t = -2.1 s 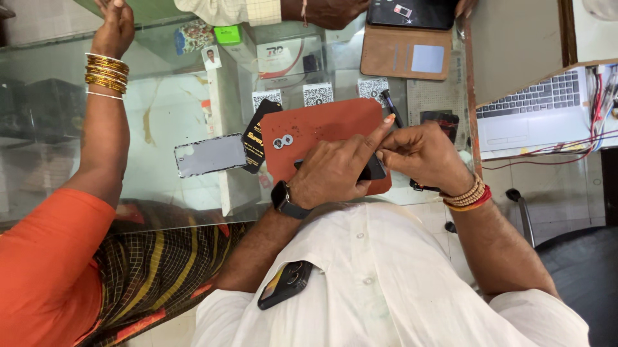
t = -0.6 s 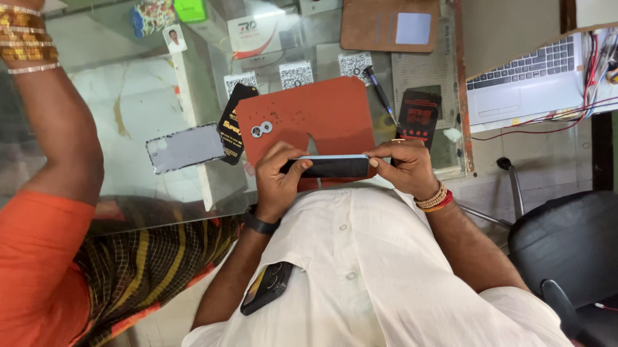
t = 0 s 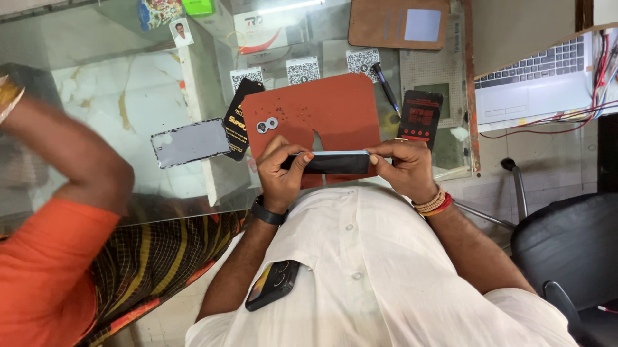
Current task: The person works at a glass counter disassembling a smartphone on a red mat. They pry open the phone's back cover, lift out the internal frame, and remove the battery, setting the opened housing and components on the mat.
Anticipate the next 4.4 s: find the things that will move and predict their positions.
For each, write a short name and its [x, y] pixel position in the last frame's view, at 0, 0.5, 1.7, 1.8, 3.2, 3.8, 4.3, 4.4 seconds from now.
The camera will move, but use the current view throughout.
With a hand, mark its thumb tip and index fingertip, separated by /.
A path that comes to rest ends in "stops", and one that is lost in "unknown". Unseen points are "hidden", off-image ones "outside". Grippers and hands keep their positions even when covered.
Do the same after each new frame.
smartphone with light blue frame: [330, 162] [336, 168] [332, 158] [335, 159] [335, 159] [319, 131] [328, 142] [334, 133]
left hand: [312, 153]/[306, 151] [320, 160]/[313, 159] [327, 154]/[312, 148] [331, 155]/[316, 147] [344, 159]/[327, 153] [284, 131]/[287, 134] [314, 114]/[322, 119] [317, 116]/[324, 117]
right hand: [373, 157]/[370, 151] [370, 153]/[364, 151] [378, 163]/[371, 155] [380, 164]/[374, 156] [374, 164]/[380, 161] [353, 131]/[350, 119] [338, 112]/[326, 119] [346, 103]/[334, 110]

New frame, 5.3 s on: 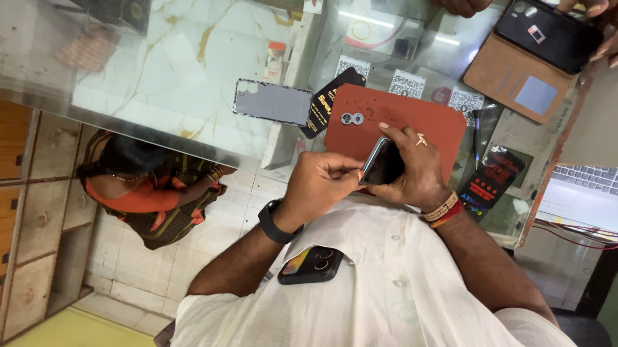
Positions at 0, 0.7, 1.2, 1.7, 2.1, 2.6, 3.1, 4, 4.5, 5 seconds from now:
smartphone with light blue frame: [388, 164] [385, 169] [383, 175] [384, 177] [382, 176] [378, 175] [374, 176] [384, 174] [403, 184] [401, 189]
left hand: [357, 173]/[365, 167] [354, 177]/[359, 175] [352, 186]/[360, 178] [354, 188]/[360, 182] [352, 185]/[358, 181] [351, 181]/[355, 179] [348, 178]/[351, 169] [342, 170]/[349, 164] [356, 182]/[363, 181] [356, 189]/[365, 191]
right hand: [363, 184]/[383, 125] [369, 190]/[374, 130] [371, 188]/[372, 139] [366, 188]/[372, 140] [362, 186]/[370, 141] [364, 183]/[366, 142] [368, 190]/[362, 145] [380, 194]/[375, 142] [410, 184]/[406, 151] [416, 188]/[400, 153]

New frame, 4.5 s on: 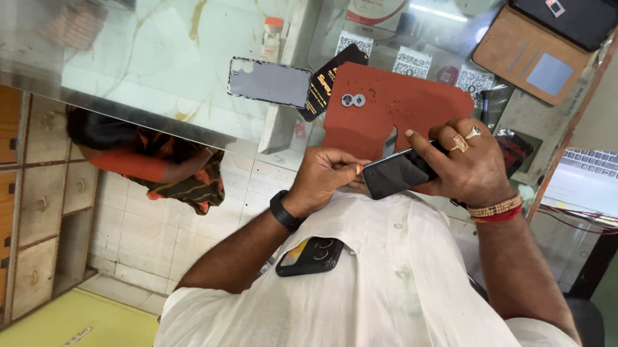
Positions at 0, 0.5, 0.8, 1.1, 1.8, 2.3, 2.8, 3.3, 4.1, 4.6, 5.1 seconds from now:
smartphone with light blue frame: [408, 170] [404, 175] [404, 176] [400, 183] [352, 192] [358, 187] [375, 174] [390, 142] [429, 116] [420, 115] [415, 118]
left hand: [357, 167]/[364, 166] [357, 175]/[366, 176] [360, 176]/[367, 179] [355, 181]/[370, 181] [312, 183]/[325, 189] [325, 181]/[339, 178] [365, 152]/[379, 149] [382, 116]/[392, 110] [401, 104]/[409, 101] [399, 88]/[399, 106] [388, 90]/[399, 85]
right hand: [414, 170]/[411, 134] [420, 174]/[406, 136] [421, 186]/[405, 138] [410, 174]/[399, 144] [378, 174]/[351, 150] [385, 171]/[352, 144] [395, 154]/[370, 127] [426, 120]/[409, 93] [387, 136]/[477, 85] [382, 138]/[466, 81] [382, 146]/[459, 92]

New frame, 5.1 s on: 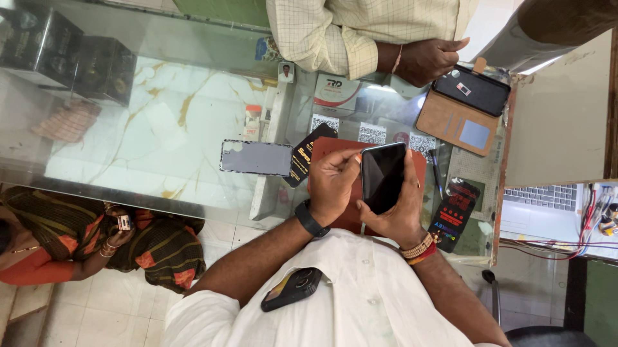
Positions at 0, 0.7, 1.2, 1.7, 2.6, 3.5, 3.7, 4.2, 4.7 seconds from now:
smartphone with light blue frame: [382, 177] [378, 196] [375, 208] [380, 209] [402, 199] [398, 195] [397, 196] [396, 198] [397, 202]
left hand: [357, 157]/[365, 153] [353, 175]/[366, 169] [346, 193]/[355, 188] [349, 213]/[363, 204] [373, 221]/[378, 216] [382, 198]/[387, 193] [381, 194]/[386, 193] [378, 189]/[383, 187] [375, 187]/[381, 184]
right hand: [360, 202]/[411, 155] [369, 218]/[383, 164] [364, 229]/[368, 178] [382, 222]/[363, 195] [369, 234]/[431, 194] [387, 231]/[421, 196] [387, 233]/[421, 197] [387, 237]/[418, 199] [391, 240]/[419, 202]

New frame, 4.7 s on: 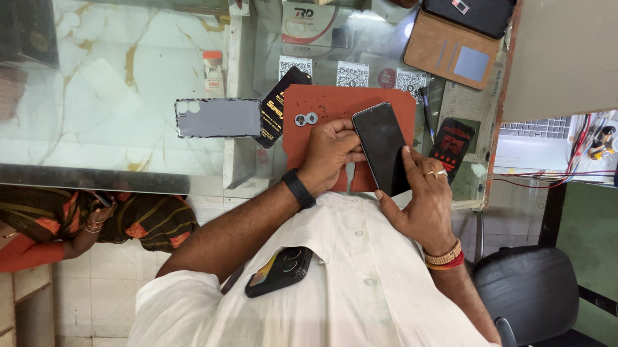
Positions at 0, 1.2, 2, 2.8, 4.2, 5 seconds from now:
smartphone with light blue frame: [384, 149] [383, 161] [405, 150] [369, 143] [360, 146] [368, 141]
left hand: [359, 134]/[366, 130] [353, 136]/[363, 126] [361, 123]/[366, 101] [320, 88]/[390, 104] [313, 92]/[386, 110] [317, 94]/[393, 93]
right hand: [379, 192]/[409, 147] [377, 204]/[403, 158] [449, 179]/[399, 153] [404, 170]/[388, 147] [382, 191]/[380, 188] [387, 181]/[393, 179]

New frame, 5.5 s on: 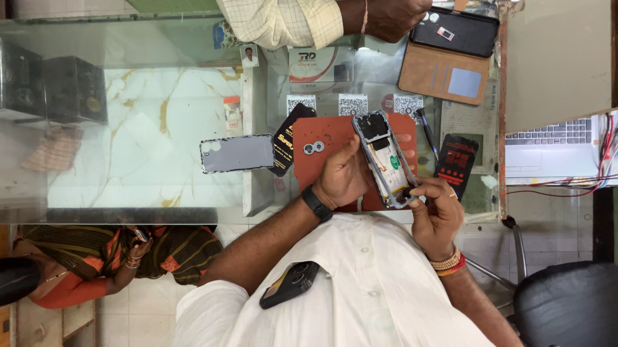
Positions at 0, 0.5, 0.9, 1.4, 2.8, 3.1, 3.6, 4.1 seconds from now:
smartphone with light blue frame: [385, 159] [377, 160] [374, 156] [377, 150] [362, 191] [358, 193] [360, 190] [374, 158]
left hand: [352, 131]/[396, 125] [368, 153]/[380, 116] [375, 155]/[373, 116] [390, 165]/[369, 115] [363, 210]/[395, 171] [359, 213]/[392, 174] [362, 211]/[396, 170] [375, 171]/[381, 121]
right hand: [410, 195]/[414, 189] [403, 193]/[401, 187] [415, 179]/[410, 167] [407, 149]/[407, 138] [398, 210]/[395, 198] [395, 210]/[394, 202] [400, 200]/[397, 189] [372, 204]/[397, 148]

